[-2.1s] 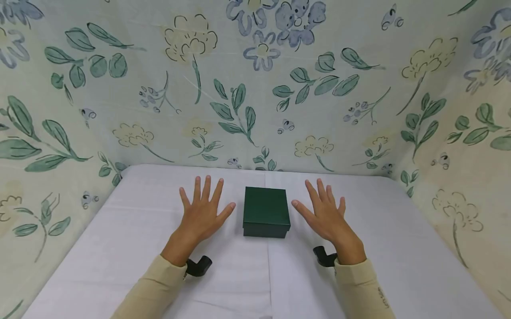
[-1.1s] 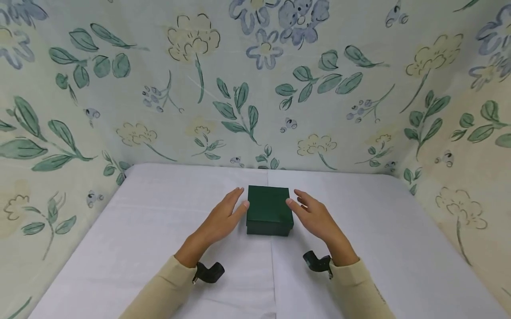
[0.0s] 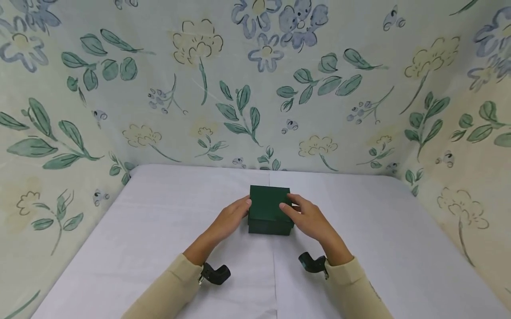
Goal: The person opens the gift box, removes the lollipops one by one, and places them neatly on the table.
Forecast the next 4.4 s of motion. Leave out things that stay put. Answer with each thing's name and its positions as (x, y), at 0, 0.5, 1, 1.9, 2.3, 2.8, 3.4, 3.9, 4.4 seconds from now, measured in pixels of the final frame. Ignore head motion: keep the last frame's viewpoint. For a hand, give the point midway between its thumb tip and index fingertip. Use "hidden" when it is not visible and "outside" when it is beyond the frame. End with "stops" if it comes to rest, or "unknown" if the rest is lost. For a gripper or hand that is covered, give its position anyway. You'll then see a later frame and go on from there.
dark green gift box lid: (270, 205) (270, 202) (272, 199) (255, 188) (240, 184) (223, 186) (217, 188) (213, 181) (209, 180)
left hand: (255, 198) (254, 197) (254, 194) (234, 180) (215, 173) (201, 170) (200, 170) (194, 173) (187, 177)
right hand: (288, 200) (288, 198) (289, 194) (277, 180) (262, 172) (246, 169) (239, 171) (233, 176) (231, 177)

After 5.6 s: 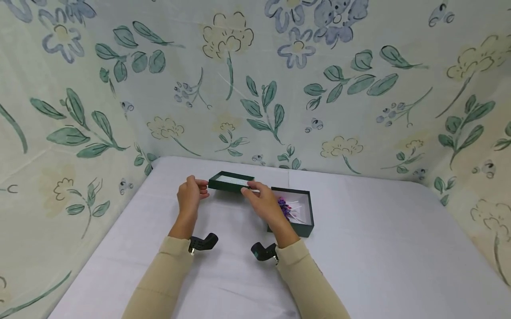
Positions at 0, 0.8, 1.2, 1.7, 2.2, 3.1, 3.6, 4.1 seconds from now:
left hand: (203, 181) (206, 189) (207, 189) (212, 182) (233, 180) (266, 187) (274, 193) (275, 194)
right hand: (249, 185) (241, 193) (242, 193) (256, 180) (273, 178) (282, 190) (281, 196) (279, 204)

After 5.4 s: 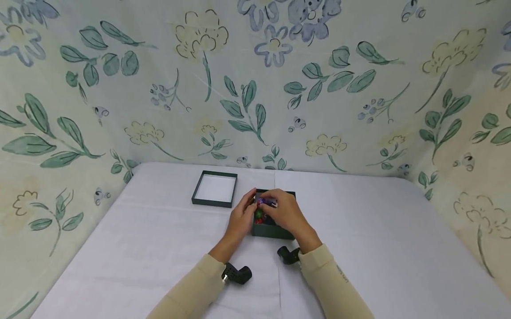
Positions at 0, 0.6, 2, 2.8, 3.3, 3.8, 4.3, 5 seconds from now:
purple-wrapped lollipop: (263, 201) (273, 194) (301, 194) (307, 202) (307, 206) stops
right hand: (265, 202) (274, 195) (303, 194) (310, 202) (311, 206) (311, 207) (309, 203) (301, 195)

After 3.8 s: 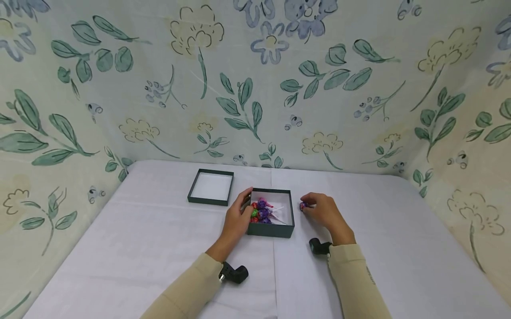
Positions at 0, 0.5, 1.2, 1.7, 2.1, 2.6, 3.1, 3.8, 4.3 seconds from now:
right hand: (307, 205) (305, 201) (297, 193) (276, 203) (268, 209) (266, 214) stops

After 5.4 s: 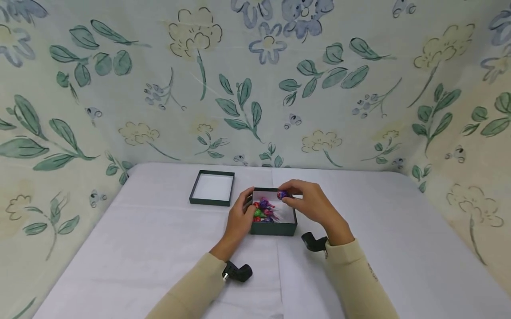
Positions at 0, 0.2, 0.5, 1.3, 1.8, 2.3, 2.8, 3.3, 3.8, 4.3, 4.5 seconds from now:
purple-wrapped lollipop: (284, 195) (295, 194) (303, 196) (309, 198) (311, 202) (309, 208) (308, 211) stops
right hand: (285, 195) (297, 195) (304, 197) (310, 202) (312, 206) (309, 211) (310, 212) (309, 212) (311, 211) (310, 208) (309, 205)

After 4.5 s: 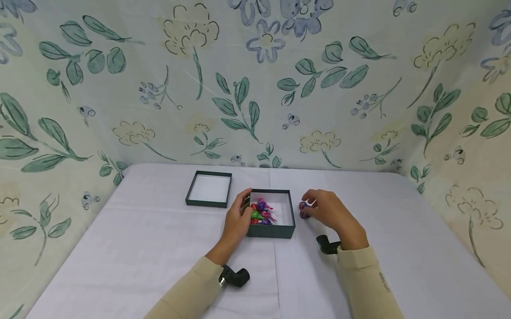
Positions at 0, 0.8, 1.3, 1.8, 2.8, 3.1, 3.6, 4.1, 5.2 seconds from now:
purple-wrapped lollipop: (262, 206) (262, 206) (262, 206) (262, 204) (262, 205) (262, 205) (263, 201) (272, 193) (300, 193)
right hand: (307, 207) (285, 198) (269, 199) (263, 203) (264, 206) (264, 206) (264, 202) (274, 195) (303, 195)

